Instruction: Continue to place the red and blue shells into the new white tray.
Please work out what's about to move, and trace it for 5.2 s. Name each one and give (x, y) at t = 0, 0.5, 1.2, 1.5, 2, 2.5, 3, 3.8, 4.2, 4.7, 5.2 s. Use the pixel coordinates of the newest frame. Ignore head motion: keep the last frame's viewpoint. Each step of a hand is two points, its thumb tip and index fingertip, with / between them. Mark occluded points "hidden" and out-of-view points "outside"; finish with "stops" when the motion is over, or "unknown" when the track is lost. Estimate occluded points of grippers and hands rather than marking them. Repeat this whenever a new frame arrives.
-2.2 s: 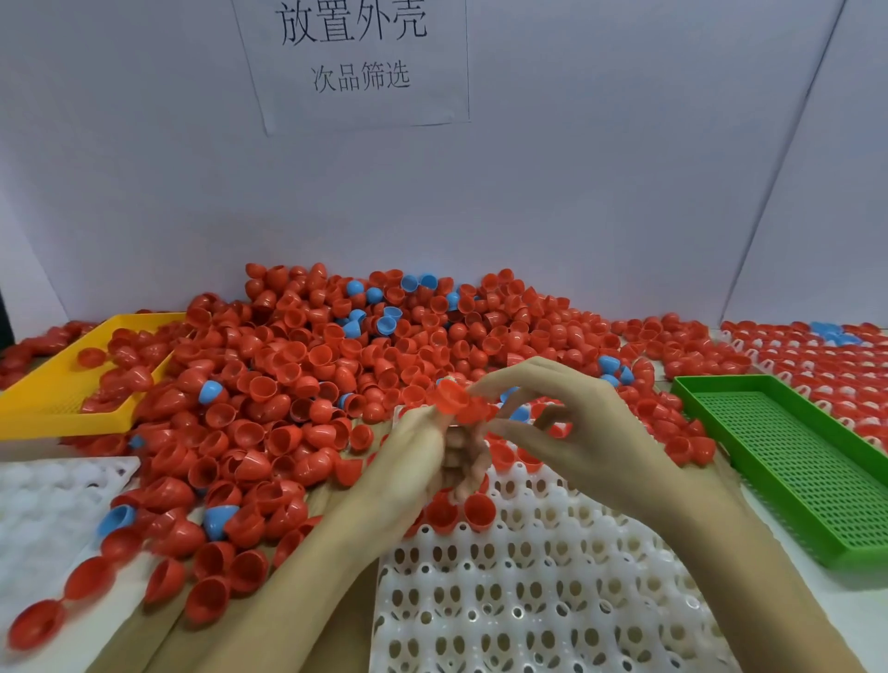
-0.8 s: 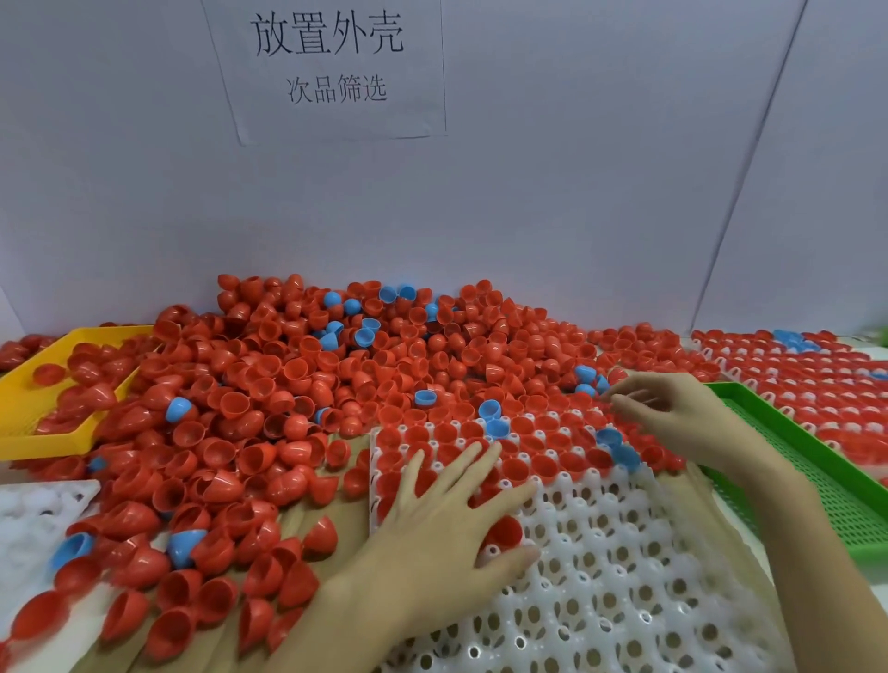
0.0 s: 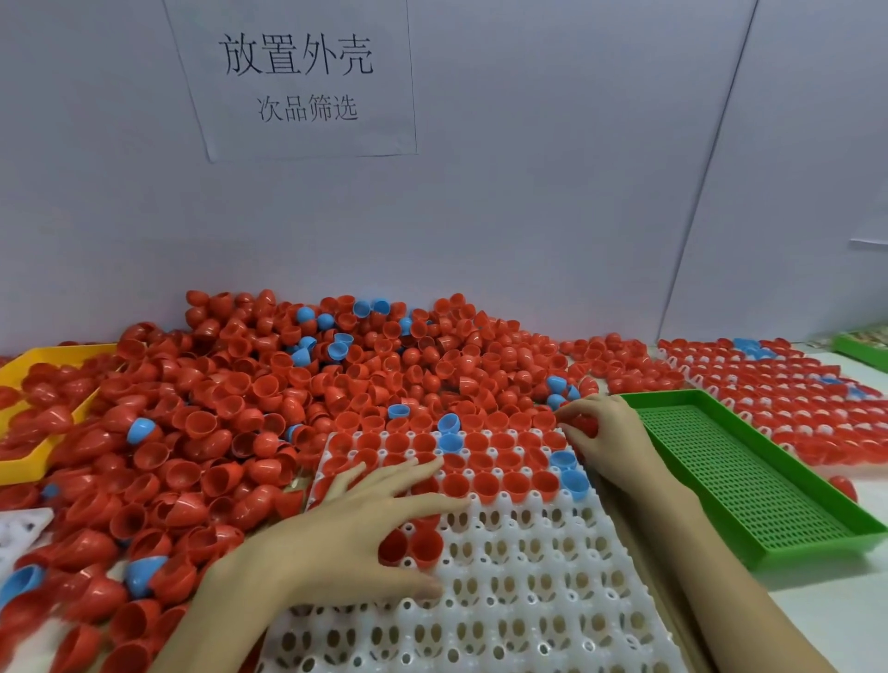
red half shell: (583, 425) (540, 371) (435, 432) (429, 585) (429, 585) (429, 585) (424, 589) (187, 372) hidden hidden hidden
red half shell: hidden (555, 392) (464, 428) (453, 434) (417, 417) (220, 360) hidden hidden hidden hidden hidden
red hinged shell: hidden hidden hidden hidden hidden hidden hidden (225, 386) (433, 449) (419, 427) (444, 461)
left hand: (448, 589)/(481, 498) (466, 476)/(474, 447) (427, 420)/(449, 424) (427, 443)/(441, 434) (416, 414)/(432, 412) (197, 344)/(247, 367) (455, 568)/(451, 547) (222, 400)/(222, 366) (450, 463)/(444, 432) (419, 436)/(436, 441) (431, 439)/(447, 482)
right hand: (562, 426)/(554, 415) (558, 387)/(552, 377) (480, 429)/(463, 411) (468, 435)/(457, 414) (454, 444)/(450, 382) (461, 455)/(452, 431) (468, 447)/(460, 436) (464, 457)/(455, 442) (456, 455)/(458, 435) (459, 443)/(449, 422) (454, 456)/(448, 444)

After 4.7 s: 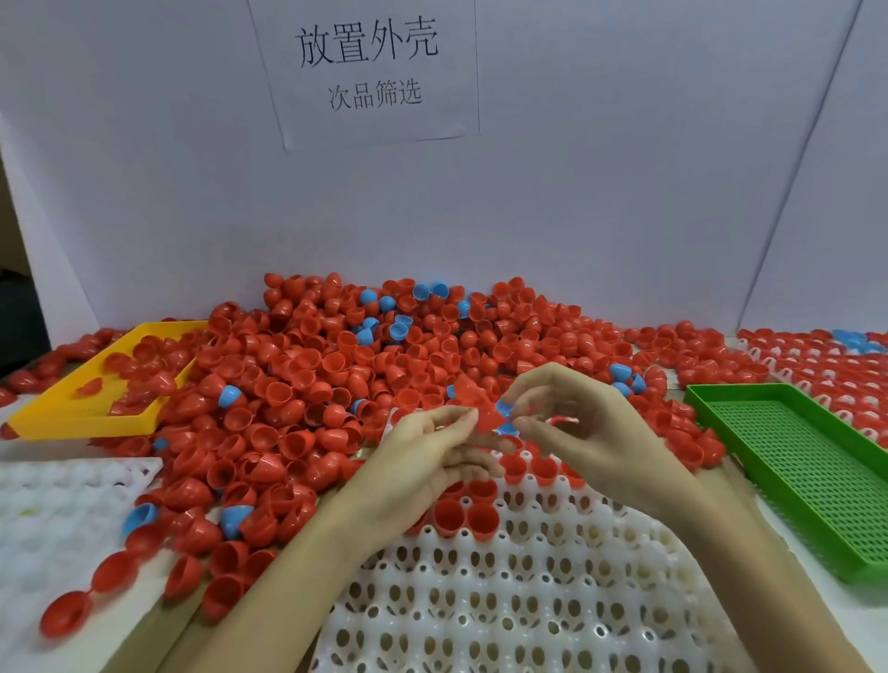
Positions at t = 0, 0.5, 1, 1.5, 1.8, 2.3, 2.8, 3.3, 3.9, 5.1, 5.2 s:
red hinged shell: (479, 407) (503, 440) (517, 515) (516, 508) stops
red hinged shell: hidden hidden hidden hidden hidden hidden (505, 373) (491, 416) (482, 420) (554, 506) (557, 512)
blue half shell: hidden hidden hidden hidden hidden hidden (531, 396) (512, 407) (500, 349) stops
left hand: (479, 415)/(495, 421) (491, 418)/(506, 461) (470, 420)/(464, 449) (497, 482)/(488, 476) (463, 412)/(466, 416) (440, 371)/(458, 359) (493, 381)/(491, 354) (482, 422)/(476, 406) (478, 422)/(471, 402) (463, 430)/(471, 432) (467, 439)/(472, 433)
right hand: (519, 424)/(509, 402) (514, 436)/(508, 424) (513, 502)/(498, 487) (538, 425)/(532, 432) (569, 390)/(560, 402) (559, 392)/(552, 404) (565, 384)/(564, 342) (531, 422)/(523, 383) (554, 395)/(539, 371) (550, 497)/(550, 490) (547, 498)/(545, 490)

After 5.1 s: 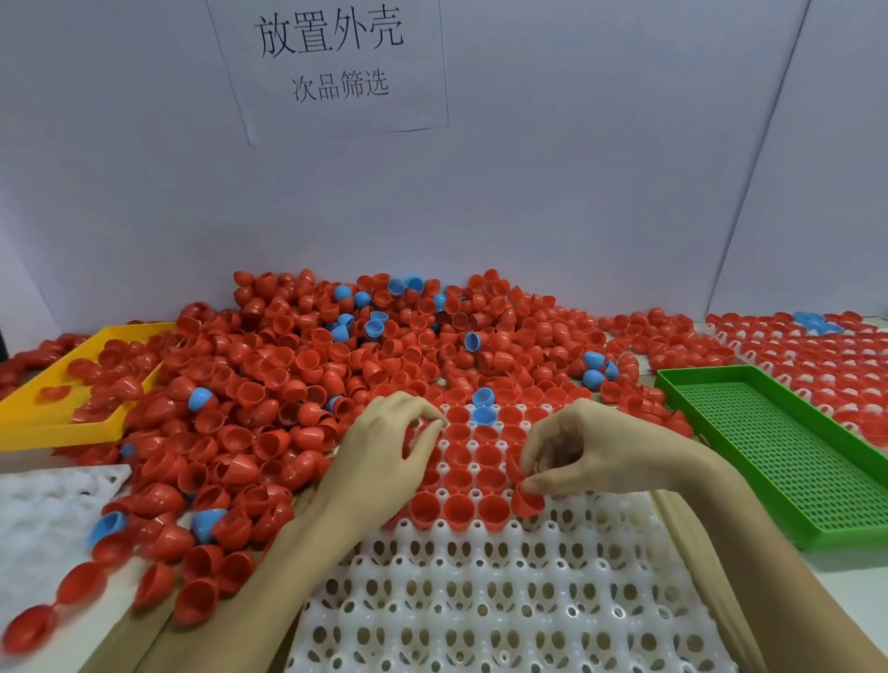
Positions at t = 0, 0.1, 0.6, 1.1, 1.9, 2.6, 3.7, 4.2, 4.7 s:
red hinged shell: hidden hidden hidden (504, 356) (496, 373) (464, 398) (561, 500) stops
red hinged shell: hidden hidden hidden hidden hidden hidden hidden (521, 370) (508, 347)
left hand: (437, 422)/(445, 424) (442, 431)/(447, 424) (472, 396)/(479, 385) (500, 352)/(514, 335) (493, 379)/(496, 403) (461, 387)/(485, 403) (428, 432)/(414, 394) (419, 411)/(416, 383) (424, 410)/(424, 387)
right hand: (523, 484)/(523, 478) (520, 485)/(519, 477) (516, 492)/(521, 487) (519, 391)/(534, 437) (520, 388)/(511, 369) (488, 408)/(490, 394) (549, 492)/(552, 491) (562, 370)/(512, 358) (527, 342)/(519, 338)

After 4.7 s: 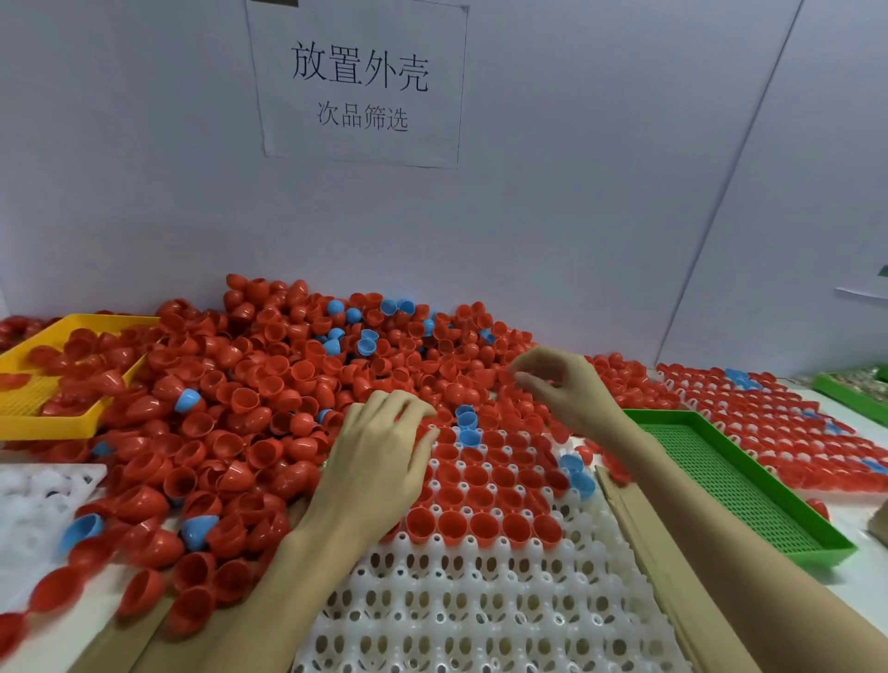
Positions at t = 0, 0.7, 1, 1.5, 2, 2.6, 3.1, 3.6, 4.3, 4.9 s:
red hinged shell: (508, 377) (484, 456) (519, 455) (577, 522) stops
red hinged shell: hidden hidden hidden hidden (536, 381) (518, 381) (503, 418) (484, 462) (608, 513) (608, 521)
left hand: (429, 429)/(428, 408) (489, 476)/(502, 432) (513, 502)/(520, 431) (440, 437)/(447, 424) (440, 445)/(444, 442) (430, 440)/(427, 447) (491, 462)/(492, 434) (464, 444)/(472, 432) (422, 414)/(441, 423) (388, 401)/(411, 416)
right hand: (519, 374)/(511, 370) (499, 454)/(488, 441) (528, 477)/(522, 463) (574, 519)/(567, 511) (531, 393)/(528, 364) (529, 377)/(512, 373) (518, 421)/(506, 399) (499, 451)/(484, 433) (606, 512)/(601, 504) (543, 404)/(536, 397)

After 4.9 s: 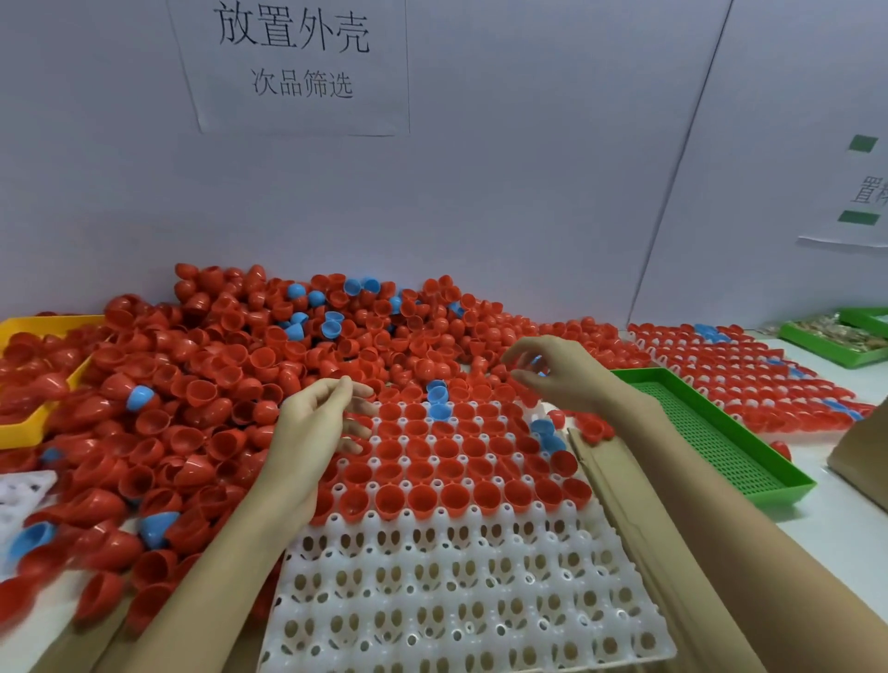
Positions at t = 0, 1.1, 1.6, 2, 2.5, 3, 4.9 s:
red hinged shell: hidden hidden hidden (462, 338) (438, 339) (419, 377) hidden
left hand: (346, 381)/(372, 393) (345, 381)/(365, 394) (397, 348)/(395, 345) (454, 349)/(458, 333) (429, 350)/(436, 345) (405, 364)/(402, 358) unknown
right hand: (510, 371)/(503, 365) (535, 356)/(522, 382) (520, 371)/(515, 398) (516, 368)/(514, 400) (524, 366)/(521, 402) (524, 375)/(516, 388) (567, 381)/(557, 389)

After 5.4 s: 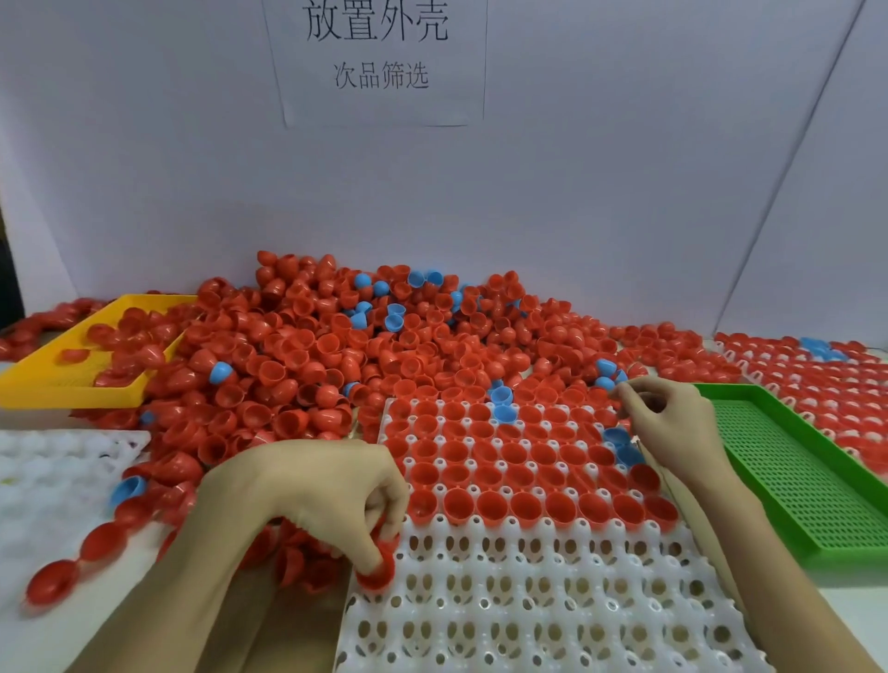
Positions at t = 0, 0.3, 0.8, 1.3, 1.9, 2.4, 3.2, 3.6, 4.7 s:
red hinged shell: hidden hidden hidden hidden (587, 354) (570, 338) (484, 415) (492, 435) (428, 532)
right hand: (620, 385)/(610, 397) (619, 385)/(609, 397) (627, 395)/(627, 432) (618, 392)/(626, 434) (596, 370)/(580, 340) (574, 326)/(567, 318) (492, 401)/(474, 386) (484, 450)/(479, 411) (405, 525)/(406, 507)

